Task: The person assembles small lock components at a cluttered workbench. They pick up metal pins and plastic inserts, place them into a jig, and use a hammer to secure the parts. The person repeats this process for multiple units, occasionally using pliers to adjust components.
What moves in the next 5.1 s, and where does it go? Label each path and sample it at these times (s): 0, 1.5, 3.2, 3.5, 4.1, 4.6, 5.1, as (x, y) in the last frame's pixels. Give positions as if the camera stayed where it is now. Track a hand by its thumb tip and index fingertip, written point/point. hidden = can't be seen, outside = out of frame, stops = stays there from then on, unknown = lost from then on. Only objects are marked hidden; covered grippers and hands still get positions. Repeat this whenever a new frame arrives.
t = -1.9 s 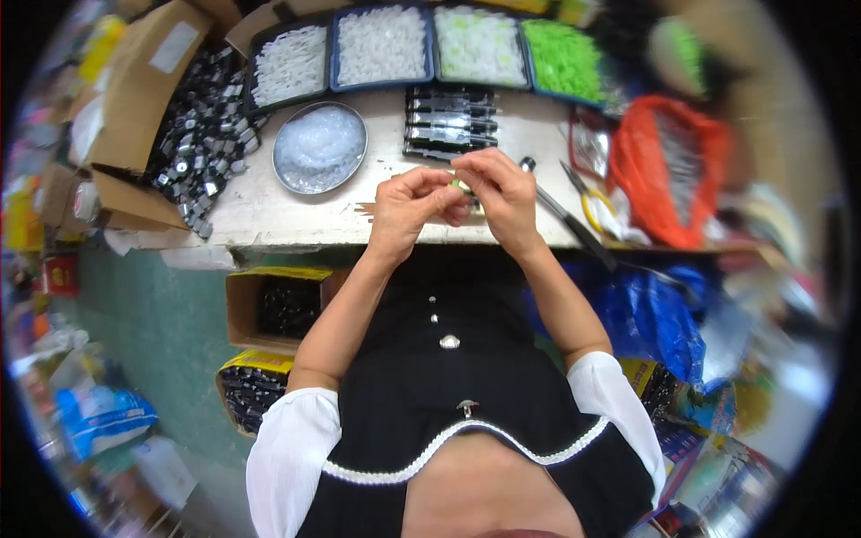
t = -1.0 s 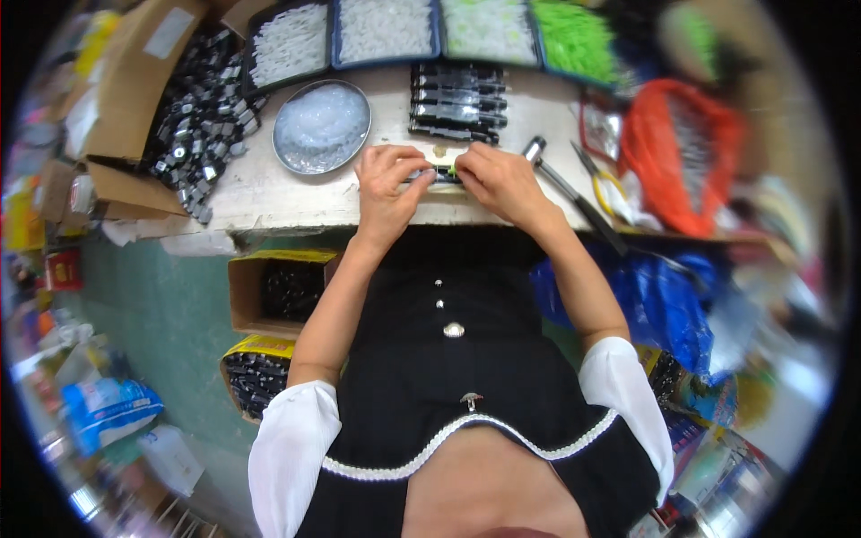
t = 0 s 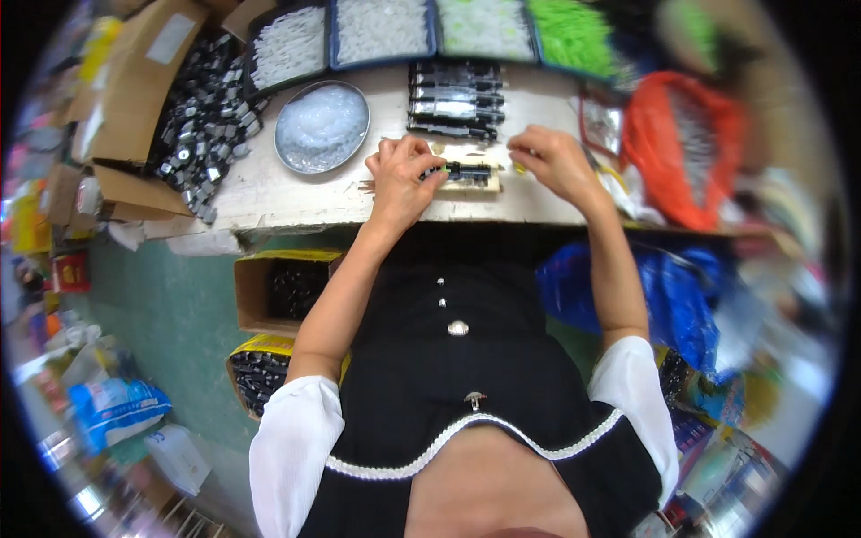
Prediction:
small white plastic pin: hidden hidden hidden hidden (271, 38) (289, 145) (292, 146)
left hand: (442, 177)/(440, 165) (445, 179)/(444, 170) (291, 39)/(280, 28) (288, 47)/(282, 37) (278, 35)/(274, 26) (290, 151)/(288, 144) (290, 150)/(291, 145)
right hand: (518, 154)/(516, 149) (670, 125)/(665, 113) (689, 156)/(701, 142) (697, 161)/(701, 150) (708, 153)/(713, 151) (722, 151)/(726, 145) (629, 121)/(629, 105)

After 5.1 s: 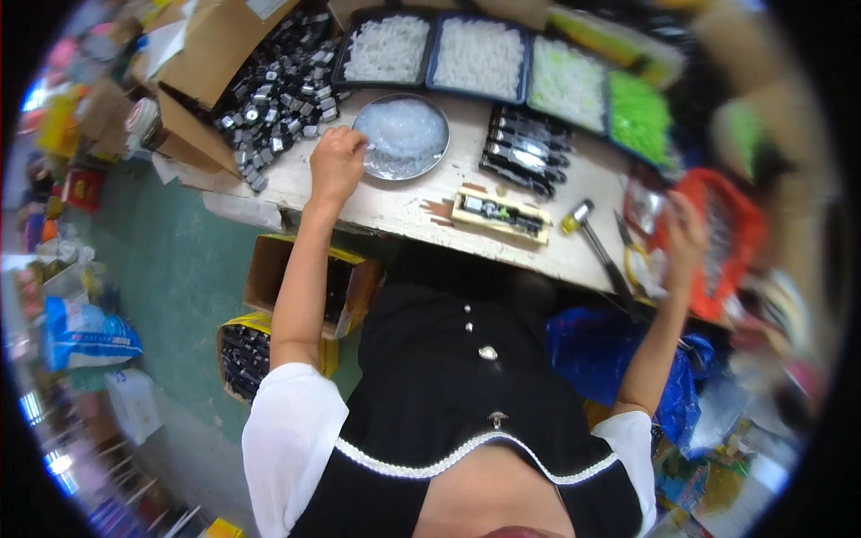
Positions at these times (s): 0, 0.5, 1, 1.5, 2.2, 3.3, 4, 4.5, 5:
thin grey metal strip: hidden (511, 203) (494, 200) (509, 213) (529, 217) (521, 215) stops
small white plastic pin: (363, 144) (440, 182) (462, 195) hidden hidden hidden hidden hidden hidden
left hand: (361, 148)/(363, 143) (436, 188)/(436, 178) (456, 203)/(457, 192) (481, 214)/(489, 209) (496, 221)/(500, 197) (497, 220)/(499, 213) (494, 220)/(493, 218) (491, 225)/(490, 222) (494, 227)/(495, 223)
right hand: (668, 209)/(672, 194) (505, 213)/(507, 194) (500, 213)/(503, 196) (510, 226)/(510, 205) (540, 230)/(543, 216) (534, 227)/(535, 214) (543, 236)/(527, 224) (580, 74)/(575, 67) outside

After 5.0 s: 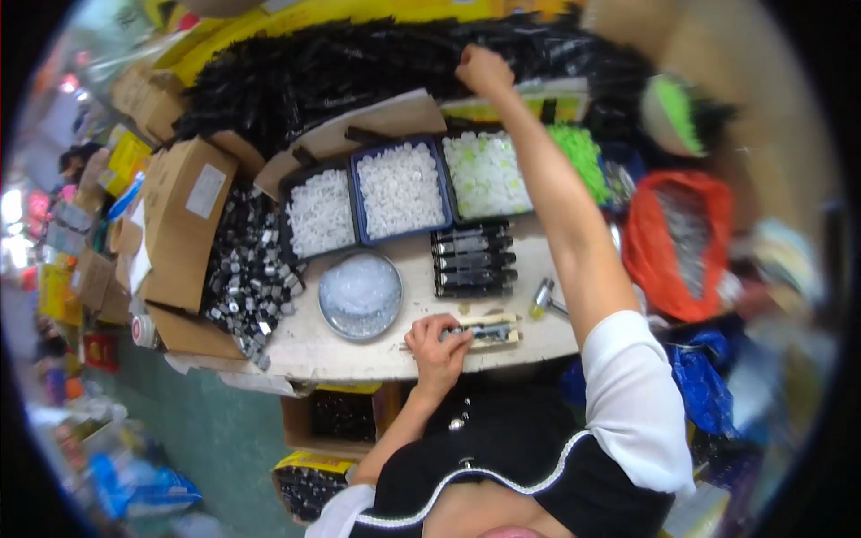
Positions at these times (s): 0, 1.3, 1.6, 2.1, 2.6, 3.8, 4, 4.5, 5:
yellow-faced hammer with black grip: (565, 311) (565, 311) (565, 311) (577, 321) (555, 351) (517, 329) (497, 337) (530, 354) (574, 310)
black plastic cover: (461, 58) (449, 340) (452, 343) (462, 345) (462, 345) (462, 345) (462, 345) (462, 345) (478, 333)
left hand: (469, 339)/(468, 337) (442, 339)/(435, 316) (441, 341)/(443, 315) (441, 339)/(472, 328) (436, 337)/(472, 326) (442, 336)/(431, 302) (439, 344)/(419, 314) (447, 342)/(434, 306) (454, 332)/(462, 313)
right hand: (455, 64)/(462, 54) (467, 337)/(458, 319) (473, 334)/(465, 313) (563, 309)/(564, 295) (523, 333)/(527, 322) (476, 314)/(475, 303) (459, 318)/(461, 310) (488, 336)/(486, 324) (557, 294)/(554, 276)

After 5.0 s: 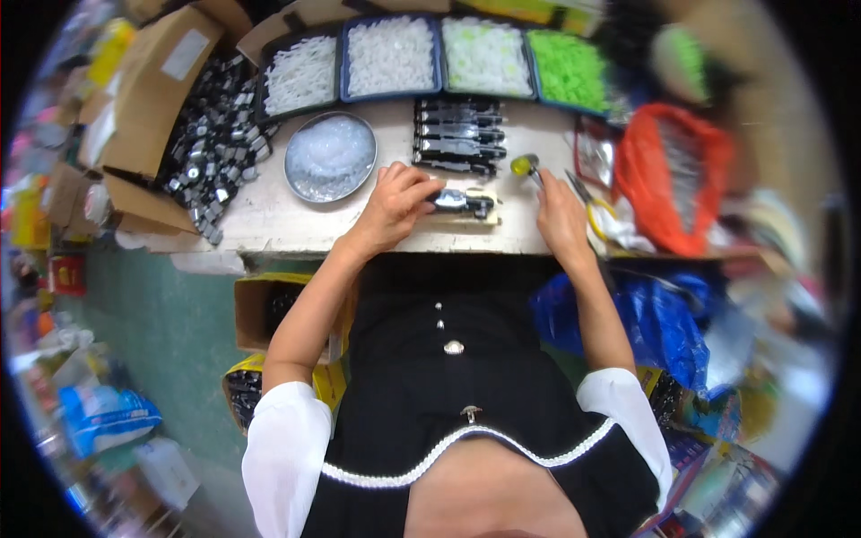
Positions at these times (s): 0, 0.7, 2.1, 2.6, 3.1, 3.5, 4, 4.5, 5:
black plastic housing: (457, 204) (469, 101) stops
black plastic cover: (457, 200) (469, 99) stops
black plastic housing: hidden hidden (435, 203) (432, 207) (436, 207) (441, 205) (440, 206) (438, 206) (453, 206)
small silver and black cap: hidden hidden (269, 196) (322, 190) (374, 196) (413, 202) stops
left hand: (428, 206)/(441, 183) (444, 111)/(450, 103) (281, 193)/(266, 189) (331, 201)/(324, 183) (413, 208)/(421, 193) (417, 207)/(421, 191) (407, 201)/(404, 201) (405, 200)/(402, 196) (375, 86)/(364, 82)
right hand: (544, 191)/(543, 172) (537, 132)/(534, 109) (444, 214)/(435, 198) (424, 221)/(415, 199) (440, 194)/(434, 194) (438, 197)/(433, 197) (437, 199)/(433, 201) (435, 185)/(430, 192) (580, 147)/(583, 142)

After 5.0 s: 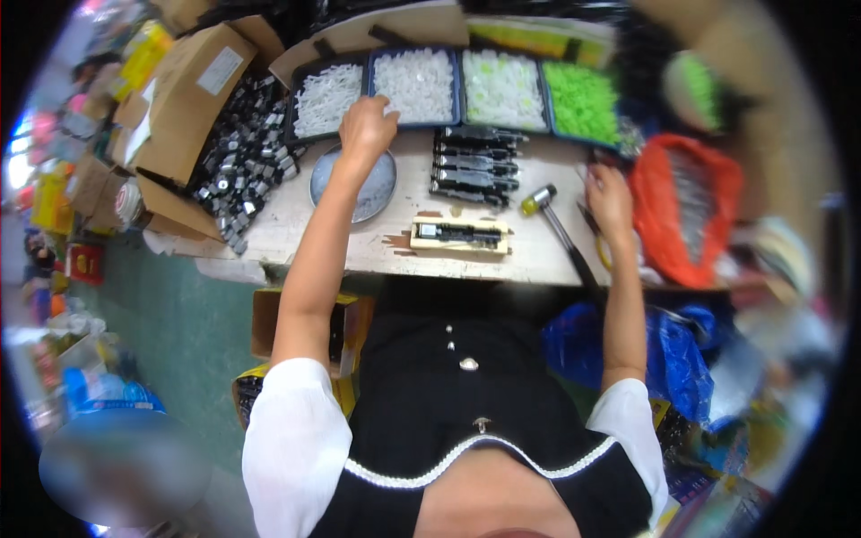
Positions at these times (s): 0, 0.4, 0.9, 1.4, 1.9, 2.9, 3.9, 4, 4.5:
small white plastic gear: hidden hidden (387, 89) (456, 220) (457, 227) (434, 230) hidden hidden hidden
left hand: (396, 116)/(386, 112) (393, 104)/(390, 98) (384, 96)/(392, 84) (456, 228)/(459, 204) (459, 238)/(460, 200) (433, 237)/(437, 222) (441, 229)/(440, 218) (442, 232)/(437, 221) (511, 103)/(502, 91)
right hand: (591, 179)/(594, 174) (605, 187)/(603, 185) (613, 183)/(608, 172) (483, 215)/(480, 210) (468, 221)/(465, 216) (442, 232)/(444, 226) (471, 217)/(469, 214) (520, 194)/(521, 191) (608, 186)/(609, 181)

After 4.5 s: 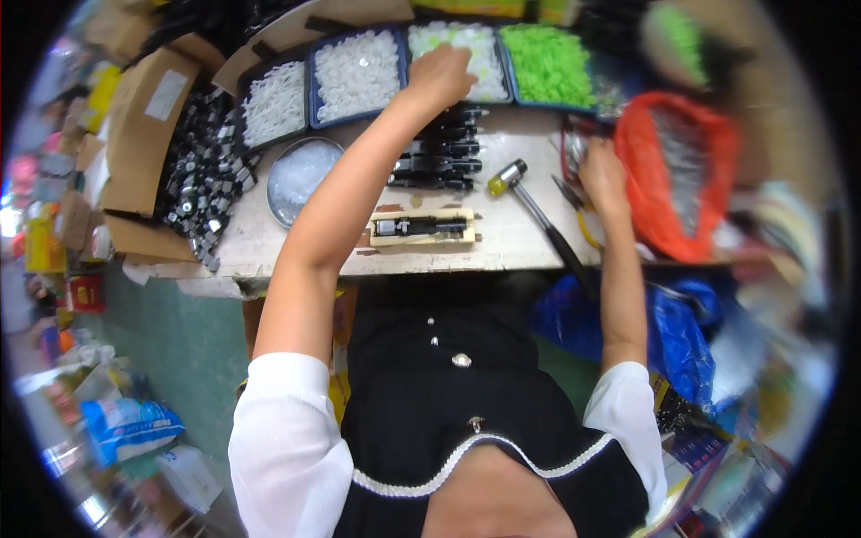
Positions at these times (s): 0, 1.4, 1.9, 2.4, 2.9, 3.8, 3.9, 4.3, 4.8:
left hand: (473, 75)/(462, 63) (417, 235)/(413, 224) (409, 238)/(411, 233) (413, 223)/(419, 217) (409, 223)/(408, 218) (419, 232)/(415, 213) (418, 230)/(416, 213) (438, 215)/(434, 200) (527, 87)/(528, 84)
right hand: (592, 154)/(594, 149) (444, 220)/(435, 211) (431, 226)/(416, 219) (432, 224)/(429, 214) (428, 225)/(429, 218) (436, 227)/(429, 220) (436, 229)/(428, 220) (527, 177)/(526, 171) (577, 168)/(581, 164)

